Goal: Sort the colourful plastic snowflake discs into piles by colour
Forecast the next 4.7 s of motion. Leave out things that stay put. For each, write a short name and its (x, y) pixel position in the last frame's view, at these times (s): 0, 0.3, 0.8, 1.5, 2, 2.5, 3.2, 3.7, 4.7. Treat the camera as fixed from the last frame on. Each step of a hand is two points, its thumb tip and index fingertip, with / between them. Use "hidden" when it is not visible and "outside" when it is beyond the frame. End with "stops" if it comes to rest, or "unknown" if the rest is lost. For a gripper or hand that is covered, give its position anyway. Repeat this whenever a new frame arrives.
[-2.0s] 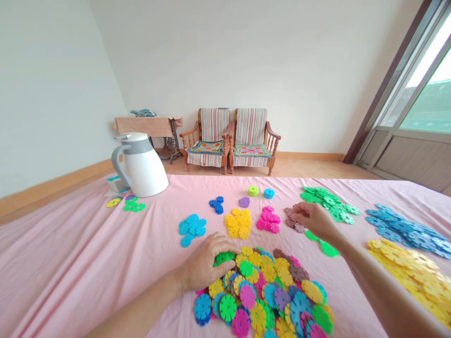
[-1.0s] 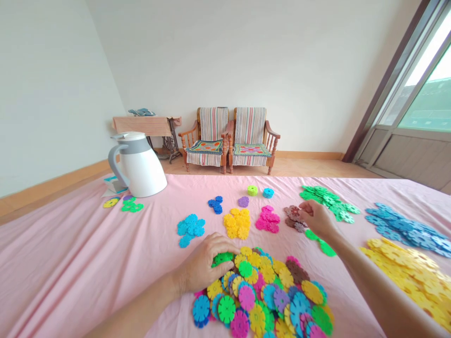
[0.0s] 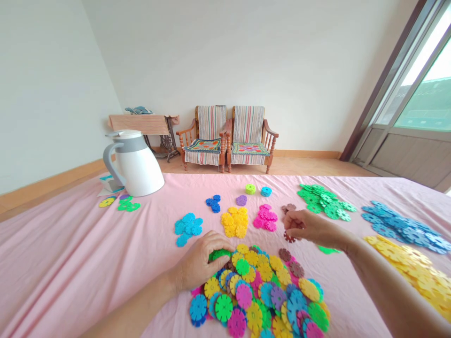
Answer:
brown snowflake disc: (289, 236) (294, 216) hidden hidden hidden hidden hidden hidden hidden
pink snowflake disc: (291, 261) (291, 261) (291, 261) (291, 261) (291, 262) (265, 208) (265, 208) hidden hidden
yellow snowflake disc: (276, 263) (276, 263) (276, 263) (276, 263) (276, 263) (276, 263) (277, 260) (253, 224) hidden
right hand: (291, 235)/(291, 235) (294, 218)/(295, 221) (289, 253)/(289, 246) (294, 250)/(294, 247) (290, 255)/(290, 251) (289, 250)/(290, 249) (288, 264)/(279, 262) (256, 224)/(254, 226) (269, 254)/(265, 251)

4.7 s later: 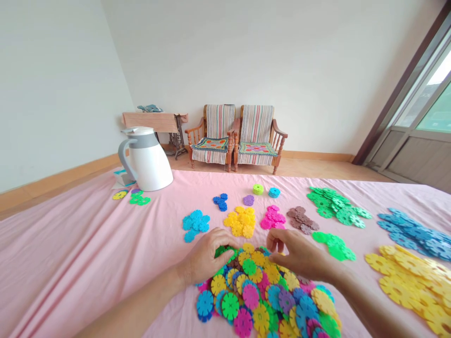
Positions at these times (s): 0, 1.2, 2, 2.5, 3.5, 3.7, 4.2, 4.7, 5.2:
yellow snowflake disc: (258, 258) (256, 254) (249, 223) hidden hidden hidden hidden hidden hidden
light blue snowflake disc: hidden (242, 251) (202, 228) hidden hidden hidden hidden hidden hidden
green snowflake disc: hidden hidden (272, 257) (272, 256) (251, 265) (284, 241) (330, 242) hidden hidden
green snowflake disc: hidden hidden (219, 251) (220, 251) (249, 265) (237, 244) (234, 243) (241, 247) hidden
green snowflake disc: hidden hidden hidden hidden hidden (273, 256) (273, 256) (273, 255) (283, 244)
left hand: (235, 252)/(243, 251) (237, 249)/(236, 253) (212, 228)/(215, 230) (226, 263)/(226, 255) (247, 263)/(246, 265) (237, 247)/(237, 248) (232, 252)/(241, 242) (238, 245)/(244, 249) (242, 248)/(245, 255)
right hand: (277, 256)/(273, 253) (263, 253)/(261, 254) (255, 225)/(254, 226) (276, 248)/(274, 254) (260, 268)/(256, 268) (290, 242)/(286, 245) (328, 235)/(327, 237) (279, 251)/(274, 251) (293, 248)/(288, 249)

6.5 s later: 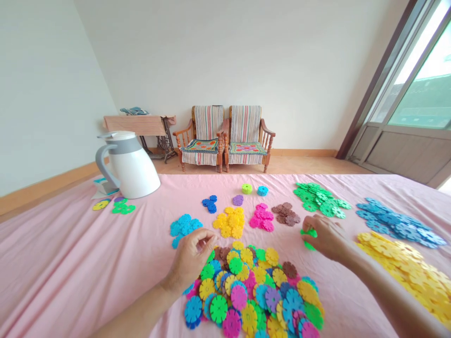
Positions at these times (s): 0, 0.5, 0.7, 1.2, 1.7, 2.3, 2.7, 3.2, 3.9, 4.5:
yellow snowflake disc: (238, 245) (238, 245) (239, 246) (242, 242) (235, 219) hidden hidden hidden hidden hidden
yellow snowflake disc: hidden hidden hidden hidden (240, 254) (244, 231) hidden hidden hidden hidden
yellow snowflake disc: hidden hidden hidden hidden hidden (241, 254) (241, 254) (239, 252) (226, 219) hidden
left hand: (217, 237)/(218, 244) (234, 252)/(247, 246) (238, 251)/(249, 249) (238, 244)/(242, 253) (236, 224)/(241, 218) (244, 231)/(244, 235) (233, 230)/(236, 229) (240, 260)/(245, 253) (226, 224)/(229, 220) (255, 250)/(262, 255)
right hand: (307, 235)/(306, 234) (275, 245)/(272, 246) (277, 257)/(269, 252) (282, 249)/(276, 253) (282, 244)/(273, 243) (271, 242)/(267, 238) (276, 238)/(272, 237) (275, 239)/(271, 240) stops

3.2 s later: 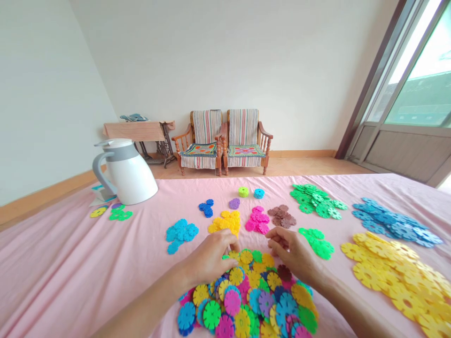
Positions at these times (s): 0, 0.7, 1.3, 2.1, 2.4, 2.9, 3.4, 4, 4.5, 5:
yellow snowflake disc: (234, 255) (222, 223) hidden hidden hidden hidden hidden hidden hidden hidden
yellow snowflake disc: (246, 256) (246, 256) (247, 255) (226, 233) hidden hidden hidden hidden hidden hidden
yellow snowflake disc: hidden hidden hidden (242, 265) (244, 261) (230, 230) hidden hidden hidden hidden
yellow snowflake disc: hidden hidden hidden hidden hidden (237, 275) (237, 274) (230, 248) hidden hidden
left hand: (234, 264)/(239, 257) (221, 228)/(225, 224) (249, 253)/(256, 258) (232, 232)/(237, 235) (250, 250)/(253, 248) (230, 230)/(231, 233) (240, 279)/(243, 267) (230, 247)/(232, 248) (246, 263)/(245, 257) (240, 279)/(244, 271)
right hand: (270, 242)/(266, 243) (270, 242)/(266, 243) (270, 242)/(266, 244) (275, 261)/(268, 257) (271, 258)/(272, 260) (265, 246)/(264, 251) (268, 245)/(269, 251) stops

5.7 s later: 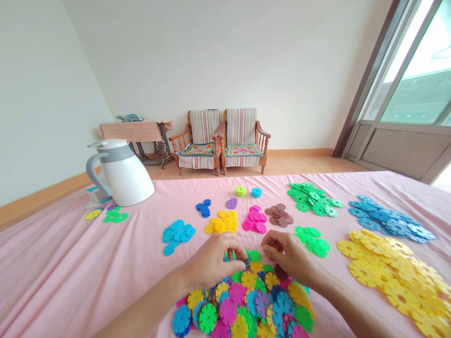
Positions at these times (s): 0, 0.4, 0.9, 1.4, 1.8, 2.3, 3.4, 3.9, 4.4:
yellow snowflake disc: (249, 279) (248, 279) (220, 225) hidden hidden hidden hidden hidden hidden
left hand: (242, 264)/(246, 262) (250, 286)/(253, 281) (217, 227)/(219, 221) (221, 242)/(227, 243) (220, 241)/(230, 235) (211, 250)/(219, 254) (205, 260)/(215, 258) stops
right hand: (266, 248)/(265, 255) (267, 249)/(266, 255) (267, 249)/(266, 255) (264, 267)/(262, 267) (262, 271)/(257, 267) (269, 280)/(260, 275) (273, 294)/(255, 281) (273, 291)/(264, 276) (269, 267)/(269, 270)

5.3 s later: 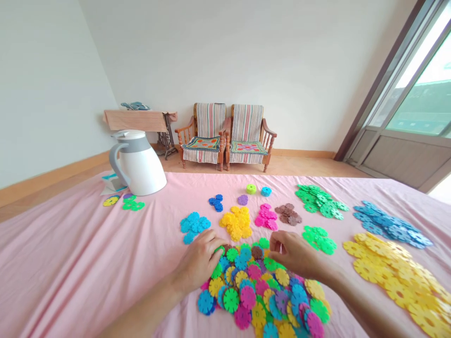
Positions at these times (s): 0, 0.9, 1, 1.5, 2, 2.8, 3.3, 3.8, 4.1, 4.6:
yellow snowflake disc: hidden (270, 265) (272, 260) (251, 237) hidden hidden hidden hidden hidden hidden
light blue snowflake disc: hidden hidden hidden (246, 255) (245, 253) (200, 227) hidden hidden hidden hidden
light blue snowflake disc: hidden hidden hidden hidden hidden (245, 255) (245, 255) (246, 251) (227, 230) (206, 223)
left hand: (225, 249)/(233, 247) (224, 250)/(234, 248) (224, 250)/(233, 248) (223, 251)/(232, 248) (230, 263)/(244, 254) (204, 223)/(208, 224) (236, 252)/(242, 252) (247, 254)/(245, 261) (223, 227)/(225, 235) (207, 240)/(208, 244)
right hand: (273, 251)/(275, 253) (273, 262)/(273, 257) (273, 262)/(275, 259) (256, 233)/(256, 233) (268, 245)/(268, 251) (279, 242)/(279, 248) (279, 244)/(280, 252) stops

